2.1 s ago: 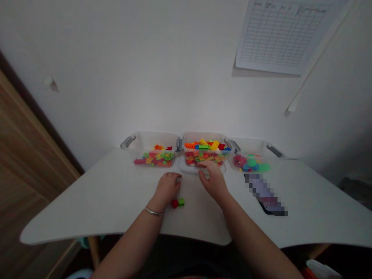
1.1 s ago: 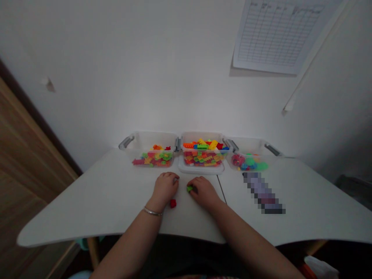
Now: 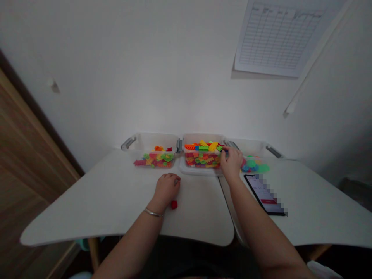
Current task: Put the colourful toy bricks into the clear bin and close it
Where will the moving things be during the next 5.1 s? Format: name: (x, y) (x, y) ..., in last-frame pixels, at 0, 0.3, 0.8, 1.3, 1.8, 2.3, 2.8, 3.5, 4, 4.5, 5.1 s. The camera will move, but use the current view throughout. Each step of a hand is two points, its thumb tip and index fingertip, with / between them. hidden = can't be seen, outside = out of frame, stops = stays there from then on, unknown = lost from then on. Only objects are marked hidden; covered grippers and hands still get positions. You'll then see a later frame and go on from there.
small red toy brick: (174, 205) (174, 205) (175, 204) (182, 198) (206, 164) (215, 141) (214, 144) (214, 144) hidden hidden hidden
clear bin of colourful toy bricks: (204, 153) (204, 153) (204, 153) (204, 153) (204, 153) (204, 153) (204, 153) (204, 153) (204, 153) (204, 173) (198, 185)
left hand: (177, 182)/(180, 180) (177, 182)/(180, 180) (176, 182)/(180, 180) (176, 182)/(180, 180) (177, 182)/(180, 180) (177, 182)/(180, 179) (177, 182)/(180, 180) (177, 182)/(180, 180) (177, 182)/(180, 180) (165, 168)/(169, 165) (172, 179)/(180, 167)
right hand: (224, 152)/(222, 148) (215, 160)/(216, 153) (177, 205)/(177, 199) (183, 201)/(183, 198) (205, 167)/(207, 164) (216, 142)/(217, 142) (206, 158)/(205, 151) (214, 157)/(214, 152) (215, 154)/(215, 154) (225, 181)/(223, 182) (215, 198)/(211, 191)

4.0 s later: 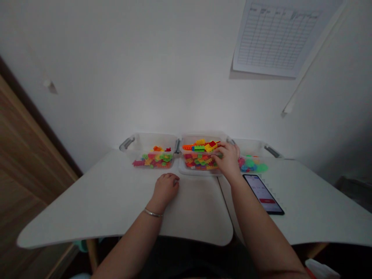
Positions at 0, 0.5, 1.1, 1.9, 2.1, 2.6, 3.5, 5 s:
clear bin of colourful toy bricks: (203, 153) (203, 174) (197, 185) (196, 185) (196, 186) (196, 187) (194, 185) (153, 182)
left hand: (176, 183)/(178, 180) (163, 168)/(168, 166) (170, 180)/(178, 168) (168, 182)/(176, 168) (168, 183)/(175, 167) (167, 185)/(177, 166) (161, 182)/(172, 173) (194, 192)/(197, 177)
right hand: (213, 154)/(213, 154) (223, 181)/(221, 182) (213, 198)/(209, 191) (195, 170)/(189, 164) (193, 170)/(191, 168) (189, 183)/(182, 183) (220, 167)/(216, 164) (216, 174)/(214, 174)

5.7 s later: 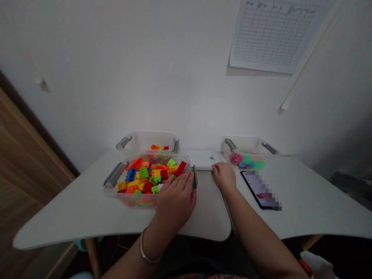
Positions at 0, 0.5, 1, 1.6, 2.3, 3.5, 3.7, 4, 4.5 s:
clear bin of colourful toy bricks: (151, 180) (151, 179) (151, 179) (160, 179) (174, 189) stops
white bin lid with grey handle: (201, 159) (200, 156) (201, 161) (208, 138) hidden (180, 151) (182, 153) (180, 160) (180, 165)
left hand: (192, 188)/(194, 174) (192, 188)/(193, 174) (191, 190)/(194, 177) (197, 192)/(200, 186) (159, 173)/(138, 151) (145, 165)/(131, 149) (144, 166)/(140, 150) (146, 167)/(142, 154) (145, 171)/(145, 159)
right hand: (214, 168)/(213, 169) (215, 163)/(213, 165) (216, 172)/(215, 172) (240, 159)/(242, 159) (227, 173)/(226, 172) (219, 164)/(229, 152) (221, 162)/(227, 153) (215, 168)/(218, 159) (214, 173)/(215, 165)

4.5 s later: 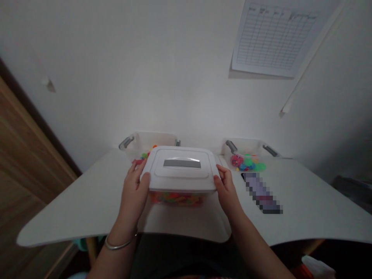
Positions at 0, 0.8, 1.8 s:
clear bin of colourful toy bricks: (177, 195) (186, 199) (194, 203)
white bin lid with grey handle: (182, 167) (189, 173) (200, 176)
left hand: (147, 172)/(148, 160) (150, 175)/(155, 167) (164, 172)/(162, 163)
right hand: (214, 175)/(216, 166) (224, 175)/(223, 171) (235, 175)/(234, 168)

